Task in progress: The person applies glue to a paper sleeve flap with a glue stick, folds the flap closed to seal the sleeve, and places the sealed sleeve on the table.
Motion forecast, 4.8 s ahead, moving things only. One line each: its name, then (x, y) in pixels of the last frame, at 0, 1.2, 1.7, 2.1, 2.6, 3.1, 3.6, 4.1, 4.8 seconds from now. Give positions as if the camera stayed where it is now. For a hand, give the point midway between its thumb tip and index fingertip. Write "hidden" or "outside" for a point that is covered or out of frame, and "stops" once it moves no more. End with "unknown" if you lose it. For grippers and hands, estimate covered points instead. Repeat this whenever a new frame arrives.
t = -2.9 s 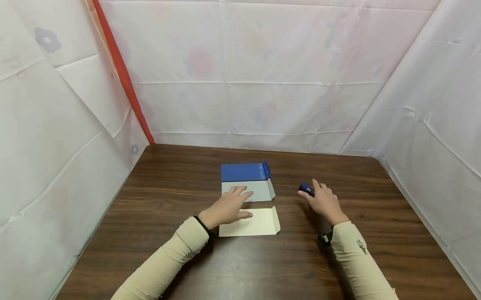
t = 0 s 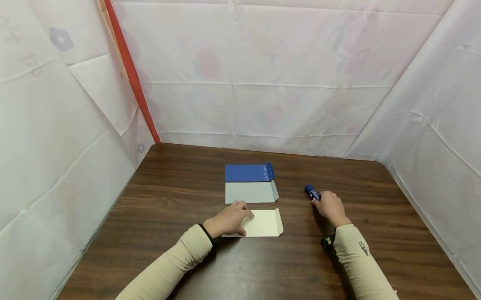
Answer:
blue glue stick: (316, 196) (311, 194) (308, 192) (304, 192) (301, 190) (294, 189) (287, 189) (280, 192) (272, 199)
blue glue stick cap: (309, 189) (304, 187) (300, 186) (296, 185) (292, 183) (285, 182) (277, 182) (269, 187) (260, 193)
left hand: (244, 228) (244, 228) (245, 226) (245, 225) (246, 217) (247, 204) (248, 200) (249, 196) (254, 196)
right hand: (310, 200) (305, 197) (301, 194) (298, 194) (294, 193) (288, 192) (279, 193) (271, 196) (263, 203)

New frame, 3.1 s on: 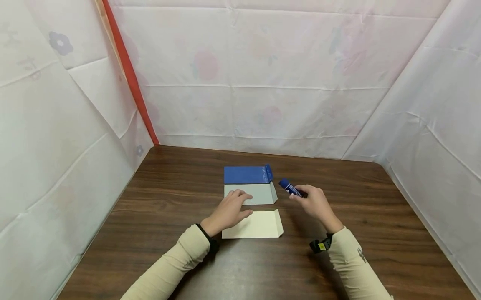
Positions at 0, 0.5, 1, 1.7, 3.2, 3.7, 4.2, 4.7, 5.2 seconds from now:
blue glue stick: (293, 190) (286, 190) (279, 194) (271, 200) (269, 205) (269, 204) (273, 203) stops
blue glue stick cap: (284, 183) (276, 183) (268, 188) (259, 195) (256, 200) (254, 199) (250, 199) stops
left hand: (246, 206) (247, 201) (248, 197) (252, 198) (255, 204) (253, 203) (249, 201) stops
right hand: (286, 193) (278, 194) (270, 197) (262, 205) (260, 208) (259, 207) (265, 207) stops

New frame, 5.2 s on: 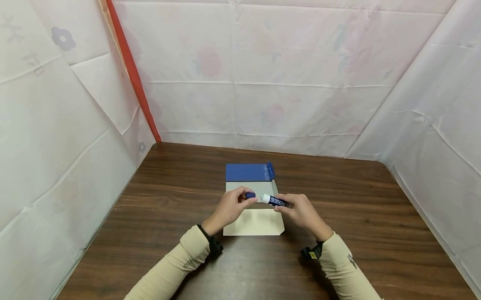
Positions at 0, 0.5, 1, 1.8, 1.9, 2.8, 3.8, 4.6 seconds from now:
blue glue stick: (277, 201) (277, 201) (279, 200) (284, 199) (284, 200) (287, 198) (291, 194) (292, 193)
blue glue stick cap: (250, 196) (250, 197) (250, 195) (249, 191) (248, 190) (256, 184) (274, 184) hidden
left hand: (249, 199) (249, 200) (249, 198) (246, 193) (246, 192) (253, 185) (271, 184) (278, 190)
right hand: (268, 205) (269, 205) (271, 204) (274, 204) (275, 204) (278, 201) (284, 197) (284, 196)

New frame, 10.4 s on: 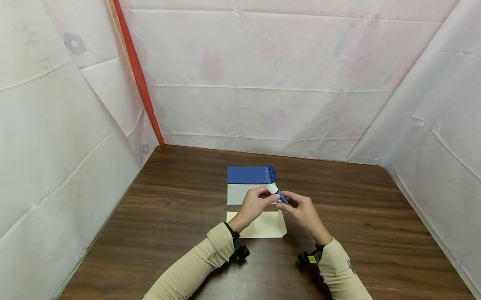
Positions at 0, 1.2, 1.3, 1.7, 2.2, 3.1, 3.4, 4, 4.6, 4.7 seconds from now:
right hand: (272, 200) (275, 202) (274, 203) (273, 207) (272, 209) (274, 210) (275, 206) stops

